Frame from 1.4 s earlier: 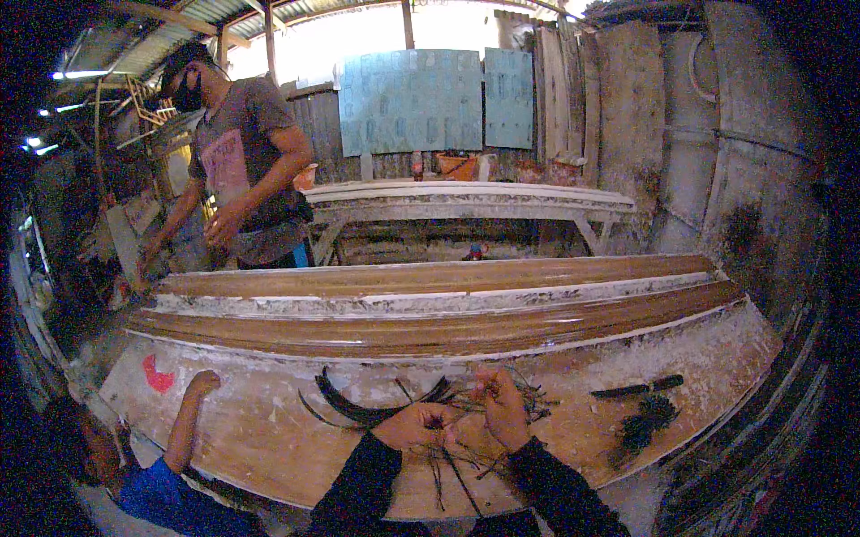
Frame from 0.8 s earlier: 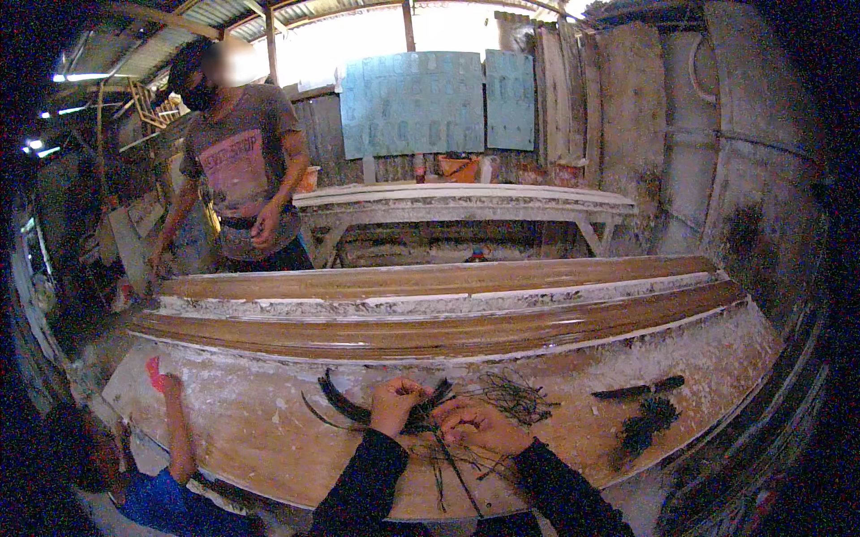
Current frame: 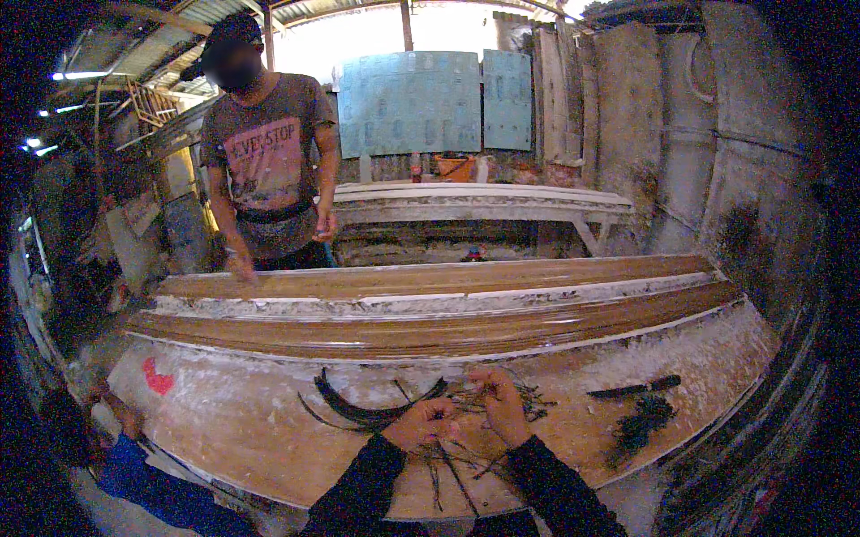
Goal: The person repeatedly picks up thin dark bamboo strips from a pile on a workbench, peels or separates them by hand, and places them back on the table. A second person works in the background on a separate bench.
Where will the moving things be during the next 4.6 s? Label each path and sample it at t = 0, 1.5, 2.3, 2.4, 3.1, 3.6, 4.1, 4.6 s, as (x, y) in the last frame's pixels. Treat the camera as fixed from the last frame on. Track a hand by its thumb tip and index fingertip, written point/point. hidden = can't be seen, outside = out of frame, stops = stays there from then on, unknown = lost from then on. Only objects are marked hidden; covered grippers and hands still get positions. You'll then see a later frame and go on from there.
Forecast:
thin dark twisted strip: (461, 403) (479, 407) (442, 399) (438, 396) (459, 396) (474, 402) (426, 405) (473, 403)
left hand: (458, 426)/(448, 428) (474, 445)/(474, 442) (419, 386)/(416, 385) (419, 386)/(414, 385) (454, 414)/(451, 408) (468, 428)/(470, 426) (400, 378)/(397, 383) (422, 388)/(419, 387)
right hand: (475, 390)/(475, 381) (484, 387)/(491, 388) (470, 402)/(469, 402) (472, 403)/(467, 407) (473, 394)/(484, 396) (482, 382)/(485, 382) (453, 416)/(454, 413) (484, 410)/(487, 404)

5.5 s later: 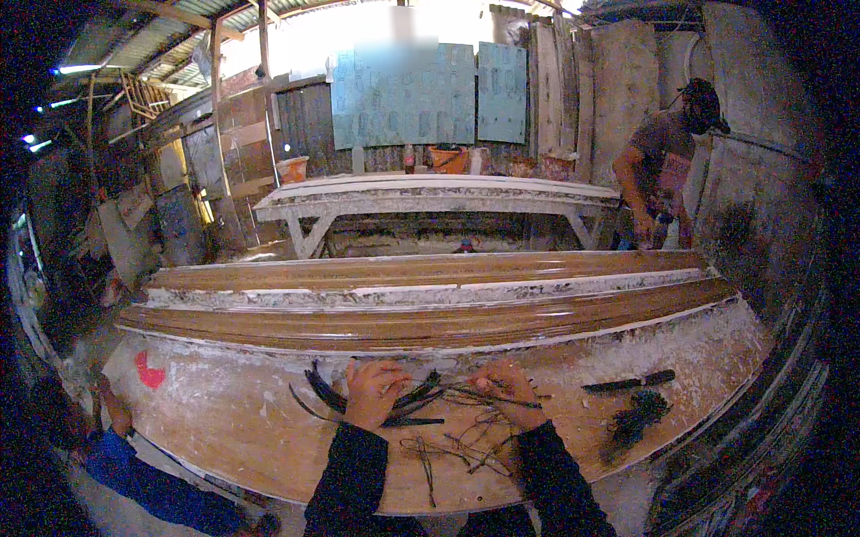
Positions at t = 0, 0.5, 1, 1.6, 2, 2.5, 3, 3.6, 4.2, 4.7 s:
thin dark twisted strip: (494, 392) (503, 394) (499, 403) (497, 399) (513, 385) hidden hidden hidden hidden hidden
long thin dark strip: (470, 392) (451, 337) (458, 344) (466, 353) (470, 353) (470, 370) (457, 381) (447, 327) (450, 329) (459, 329)
left hand: (403, 385)/(407, 380) (392, 370)/(389, 368) (394, 373)/(390, 370) (401, 374)/(400, 368) (402, 377)/(401, 371) (402, 377)/(403, 370) (393, 375)/(395, 366) (398, 373)/(398, 367) (429, 389)/(428, 384) (430, 393)/(434, 392)
right hand: (479, 384)/(480, 388) (501, 381)/(500, 393) (502, 417)/(500, 411) (505, 412)/(499, 403) (531, 383)/(525, 373) (514, 363)/(501, 375) (494, 402)/(490, 407) (512, 350)/(504, 347) (440, 385)/(442, 383) (438, 385)/(439, 385)

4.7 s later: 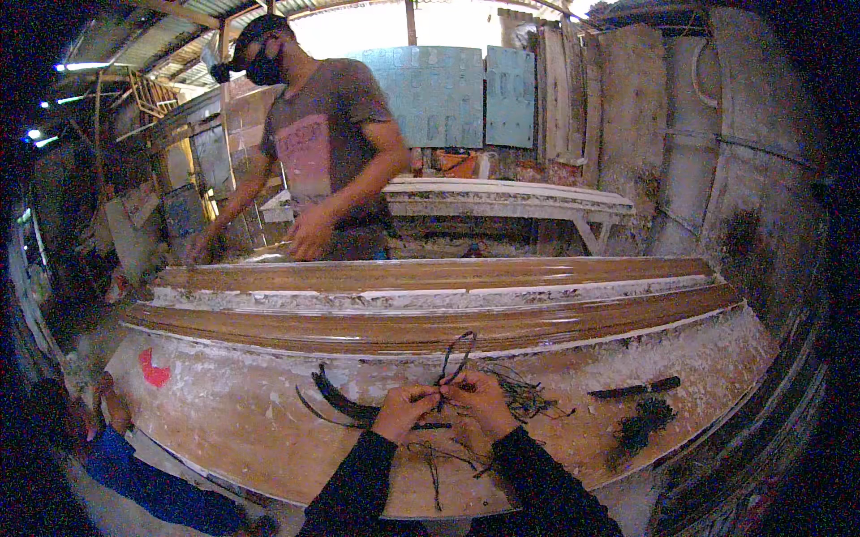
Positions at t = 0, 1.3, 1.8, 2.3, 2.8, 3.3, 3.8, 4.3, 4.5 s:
long thin dark strip: (469, 334) (478, 353) (428, 325) (428, 323) (416, 323) (406, 323) (380, 335) (380, 351) (387, 341)
left hand: (438, 397)/(442, 396) (443, 409)/(445, 414) (423, 386)/(426, 389) (424, 387)/(429, 389) (425, 391)/(428, 390) (422, 389)/(422, 385) (425, 389)/(420, 388) stops
right hand: (446, 389)/(447, 390) (485, 371)/(474, 346) (441, 408)/(426, 397) (436, 405)/(432, 399) (436, 406)/(433, 399) (435, 407)/(427, 400) (439, 395)/(438, 390) stops

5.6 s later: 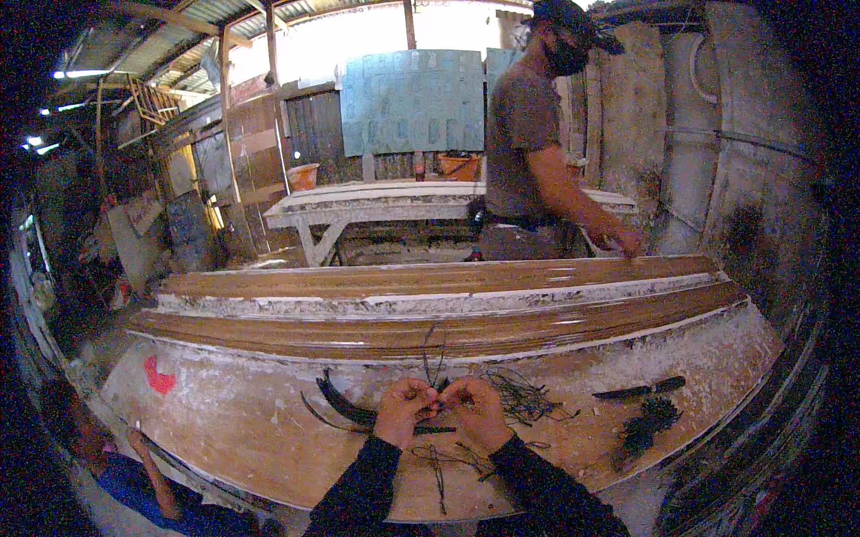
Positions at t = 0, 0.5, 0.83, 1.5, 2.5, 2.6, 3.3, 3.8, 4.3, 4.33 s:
long thin dark strip: (435, 337) (451, 353) (466, 361) (447, 391) (445, 400) (444, 401) (451, 426) stops

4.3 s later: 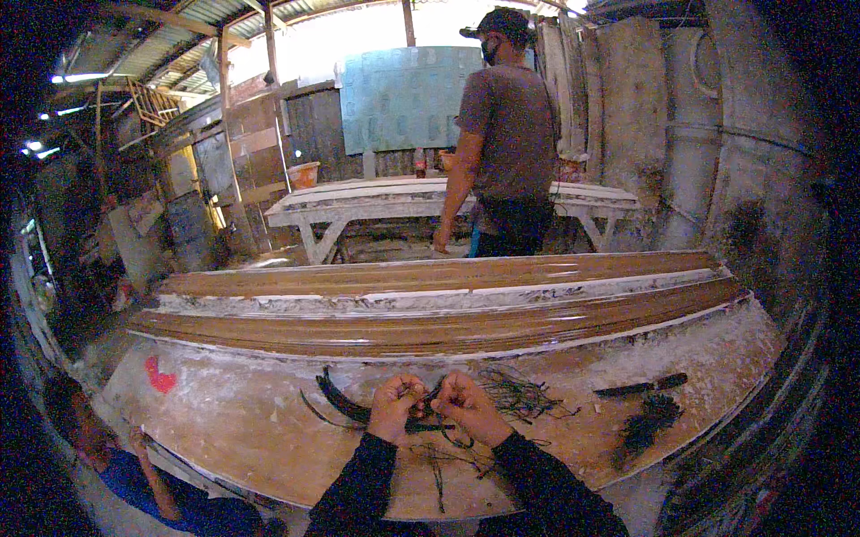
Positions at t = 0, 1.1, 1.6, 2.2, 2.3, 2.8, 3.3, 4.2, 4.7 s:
long thin dark strip: (450, 430) (443, 376) (451, 390) (432, 379) (422, 386) (430, 392) (463, 396) (430, 394) (461, 395)
left hand: (421, 387)/(421, 389) (423, 387)/(417, 377) (435, 397)/(431, 399) (412, 379)/(406, 383) (400, 375)/(395, 379) (413, 383)/(413, 381) (452, 421)/(450, 419) (418, 386)/(418, 384) (455, 415)/(447, 416)
right hand: (434, 403)/(449, 398) (477, 371)/(467, 363) (457, 391)/(461, 374) (463, 384)/(462, 379) (447, 402)/(445, 396) (443, 410)/(444, 407) (476, 375)/(478, 373) (444, 414)/(443, 411) (480, 372)/(478, 369)

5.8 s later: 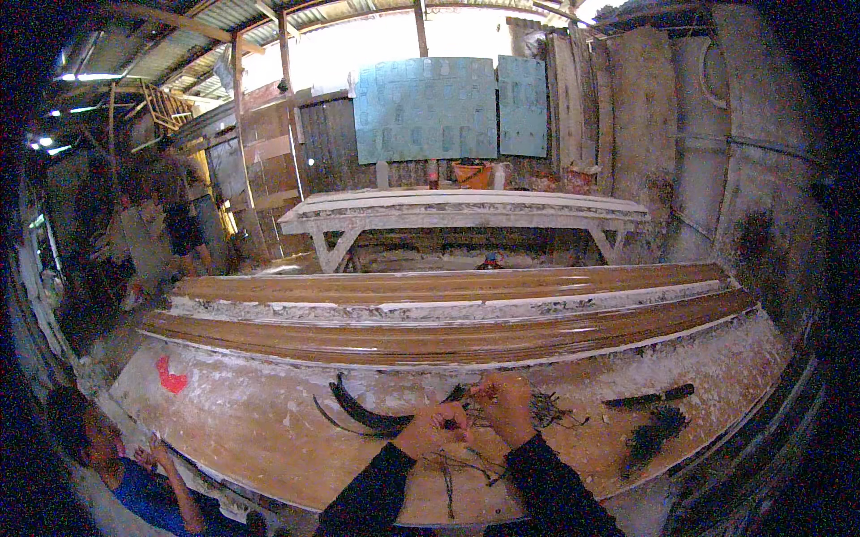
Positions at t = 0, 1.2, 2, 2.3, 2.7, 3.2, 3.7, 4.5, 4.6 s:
long thin dark strip: (468, 407) (463, 407) (430, 408) (447, 405) (475, 406) (451, 390) (447, 408) (473, 404) (468, 399)
left hand: (470, 431)/(465, 431) (465, 432)/(459, 432) (420, 393)/(418, 393) (440, 405)/(438, 403) (476, 436)/(469, 435) (429, 394)/(426, 394) (430, 395)/(428, 393) (473, 428)/(472, 433) (458, 413)/(457, 420)
right hand: (478, 394)/(483, 393) (473, 400)/(475, 394) (446, 434)/(444, 432) (455, 420)/(460, 416) (481, 385)/(490, 387) (478, 390)/(482, 391) (464, 421)/(464, 420) (484, 387)/(483, 380) (482, 388)/(483, 384)

